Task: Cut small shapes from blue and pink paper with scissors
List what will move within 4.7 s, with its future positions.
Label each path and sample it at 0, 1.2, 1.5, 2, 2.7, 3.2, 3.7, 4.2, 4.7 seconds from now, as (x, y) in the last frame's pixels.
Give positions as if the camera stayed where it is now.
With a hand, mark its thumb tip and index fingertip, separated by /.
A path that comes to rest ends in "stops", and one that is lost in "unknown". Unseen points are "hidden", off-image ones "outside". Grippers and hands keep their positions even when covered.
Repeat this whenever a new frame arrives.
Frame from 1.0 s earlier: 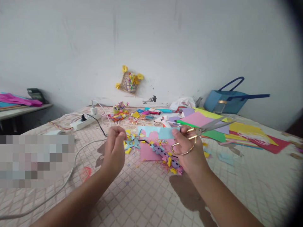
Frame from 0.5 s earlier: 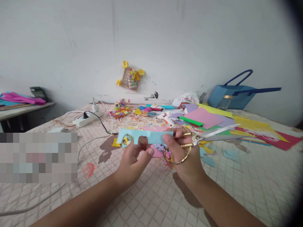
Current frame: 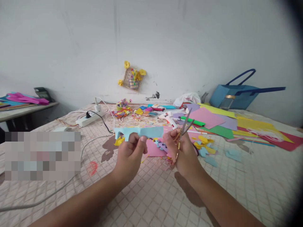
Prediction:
gold-handled scissors: (180, 135) (158, 156) (156, 155) (156, 153) (161, 146) (157, 152) stops
light blue paper strip: (140, 132) (138, 136) (139, 138) (140, 139) (148, 133) (147, 137) (150, 135) (152, 134) (154, 134)
right hand: (164, 135)/(170, 139) (144, 164)/(154, 162) (143, 168)/(153, 164) (147, 167)/(157, 166) (149, 157)/(161, 162) (145, 163)/(159, 164) (147, 163)/(160, 164) (146, 163)/(161, 165) (147, 160)/(160, 163)

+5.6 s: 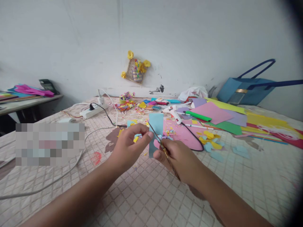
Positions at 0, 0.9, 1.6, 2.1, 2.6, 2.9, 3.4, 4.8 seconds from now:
left hand: (152, 133)/(148, 141) (156, 136)/(149, 144) (147, 130)/(146, 136) (150, 130)/(147, 137) (149, 130)/(147, 138) (151, 131)/(149, 139) (153, 132)/(152, 138) (150, 130)/(143, 129)

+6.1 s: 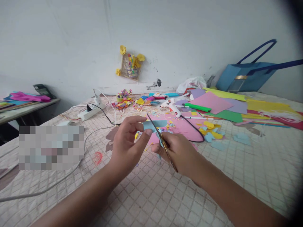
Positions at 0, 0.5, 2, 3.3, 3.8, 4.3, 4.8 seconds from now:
gold-handled scissors: (161, 138) (161, 139) hidden (196, 112) (177, 121) (170, 129) (171, 130)
light blue paper strip: (153, 126) (154, 127) (217, 98) (126, 112) (148, 109) (154, 127) (151, 123)
left hand: (150, 132)/(146, 121) (153, 134)/(148, 123) (216, 102)/(223, 85) (128, 114)/(130, 111) (141, 109)/(140, 105) (152, 113)/(152, 103) (150, 114)/(153, 113)

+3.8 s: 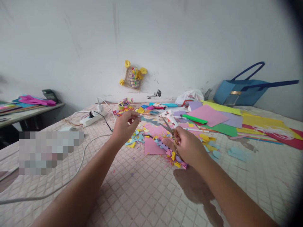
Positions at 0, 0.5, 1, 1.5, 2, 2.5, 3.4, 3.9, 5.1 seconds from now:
gold-handled scissors: (172, 133) (165, 140) (166, 141) (166, 141) (168, 143) (169, 144) (163, 138) (164, 135) (168, 136)
light blue paper strip: (146, 120) (150, 138) (148, 134) (150, 126) (149, 126) (150, 126) (149, 127) (146, 126) hidden
left hand: (139, 120)/(139, 116) (149, 125)/(149, 116) (147, 126)/(150, 125) (147, 127)/(153, 123) (147, 128)/(150, 121) (146, 128)/(149, 123) (145, 129)/(149, 124) (142, 126)/(146, 125) (134, 127)/(136, 127)
right hand: (164, 139)/(177, 140) (158, 146)/(171, 150) (159, 147)/(173, 153) (159, 147)/(171, 154) (161, 149)/(175, 154) (161, 150)/(175, 156) (156, 143)/(171, 150) (160, 140)/(172, 142) (162, 141)/(174, 145)

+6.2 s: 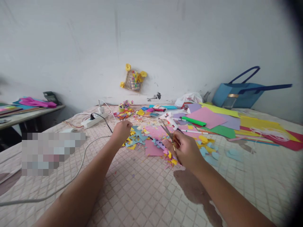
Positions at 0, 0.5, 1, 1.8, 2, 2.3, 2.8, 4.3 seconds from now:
left hand: (131, 125)/(132, 128) (134, 125)/(132, 122) (143, 132)/(144, 132) (150, 141)/(153, 139) (151, 142)/(154, 140) (151, 142)/(154, 140) (153, 141)/(154, 142) (157, 142)/(159, 142)

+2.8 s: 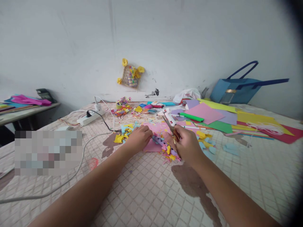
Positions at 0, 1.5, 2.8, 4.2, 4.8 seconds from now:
pink and purple polka-dot paper craft: (166, 146) (167, 148) (169, 150) (168, 153) (169, 155)
left hand: (151, 137)/(152, 138) (154, 138)/(157, 139) (153, 137)/(159, 138) (151, 141)/(157, 140) (152, 135)/(156, 132)

